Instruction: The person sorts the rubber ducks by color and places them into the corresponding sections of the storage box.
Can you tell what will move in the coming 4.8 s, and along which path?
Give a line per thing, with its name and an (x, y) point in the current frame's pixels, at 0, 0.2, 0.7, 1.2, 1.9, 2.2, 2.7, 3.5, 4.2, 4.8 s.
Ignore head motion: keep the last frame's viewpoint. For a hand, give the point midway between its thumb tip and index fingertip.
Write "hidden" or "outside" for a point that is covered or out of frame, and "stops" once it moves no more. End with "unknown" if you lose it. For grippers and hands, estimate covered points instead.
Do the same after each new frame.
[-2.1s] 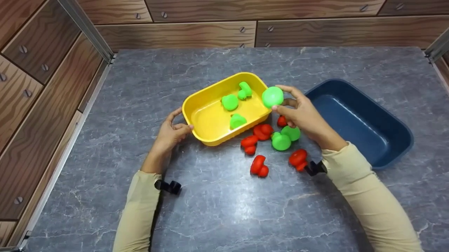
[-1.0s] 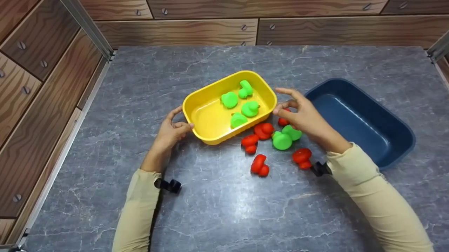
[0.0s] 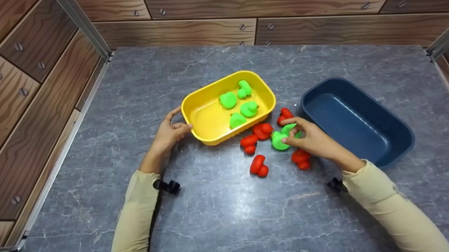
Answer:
green rubber duck: (281, 141) (281, 141) (281, 141) (281, 141) (282, 142) (281, 139) (284, 130) (283, 110) (268, 101) (243, 106)
right hand: (286, 135) (287, 139) (288, 142) (288, 142) (291, 143) (291, 142) (294, 133) (293, 115) (280, 106) (255, 109)

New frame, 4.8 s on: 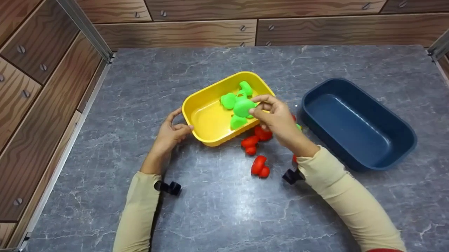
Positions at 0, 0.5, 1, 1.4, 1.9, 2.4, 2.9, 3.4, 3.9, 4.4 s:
green rubber duck: (243, 107) (227, 114) (222, 121) (212, 107) stops
green rubber duck: (299, 127) (299, 127) (299, 127) (299, 127) (299, 127) (299, 127) (299, 127) (293, 132) (292, 133) (288, 138)
right hand: (256, 110) (239, 117) (235, 118) (249, 117) (267, 119) (285, 127) (293, 128) (294, 132) (295, 136) (294, 140)

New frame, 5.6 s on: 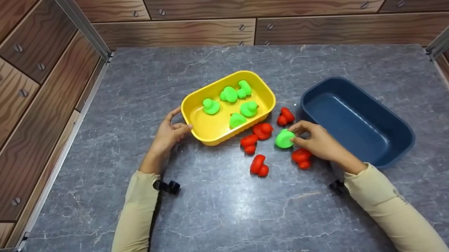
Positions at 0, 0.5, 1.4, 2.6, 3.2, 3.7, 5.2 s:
green rubber duck: (285, 139) (285, 131) (286, 113) (259, 93) (259, 93) (259, 94) (236, 104)
right hand: (295, 139) (295, 132) (297, 117) (271, 96) (271, 96) (271, 97) (248, 106)

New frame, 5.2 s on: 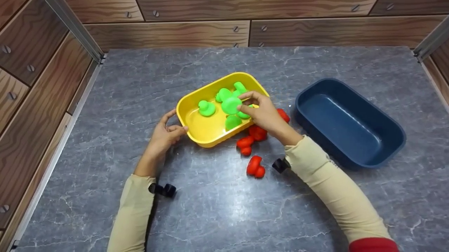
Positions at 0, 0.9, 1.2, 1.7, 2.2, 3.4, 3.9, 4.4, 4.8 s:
green rubber duck: (232, 106) (219, 118) (219, 119) (218, 127) stops
left hand: (191, 123) (191, 122) (191, 123) (191, 123) (190, 123) (182, 109) (202, 115) (215, 119) (232, 131)
right hand: (244, 107) (232, 119) (232, 120) (231, 118) (249, 108) (371, 91) (389, 103) (397, 114) (396, 120)

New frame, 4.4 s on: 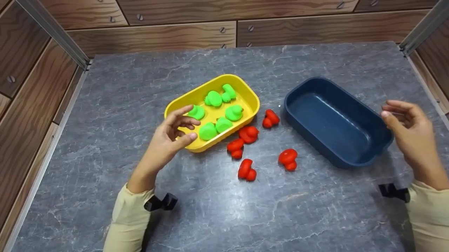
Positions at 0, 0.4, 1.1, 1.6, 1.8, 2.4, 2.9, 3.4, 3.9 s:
red rubber duck: (246, 170) (246, 170) (246, 170) (246, 170) (246, 170) (249, 168) (252, 172) (253, 173) (263, 171)
left hand: (203, 124) (220, 136) (242, 151) (253, 165) (254, 166) (255, 170) (253, 173) (256, 174) (265, 171)
right hand: (384, 110) (384, 117) (381, 125) (377, 131) (377, 132) stops

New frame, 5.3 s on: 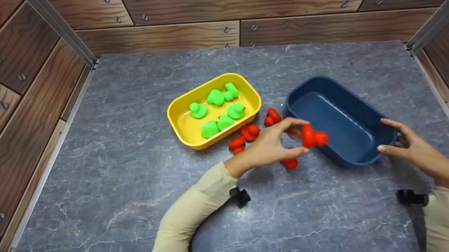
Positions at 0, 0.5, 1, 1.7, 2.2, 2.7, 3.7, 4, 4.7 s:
red rubber duck: (313, 137) (336, 136) (346, 133) (350, 141) (348, 136) stops
red rubber duck: (290, 163) (290, 163) (290, 163) (290, 163) (290, 163) (290, 163) (290, 163) (285, 156) (286, 154)
left hand: (312, 141) (333, 139) (346, 138) (349, 132) (328, 138) (309, 148) (297, 158) stops

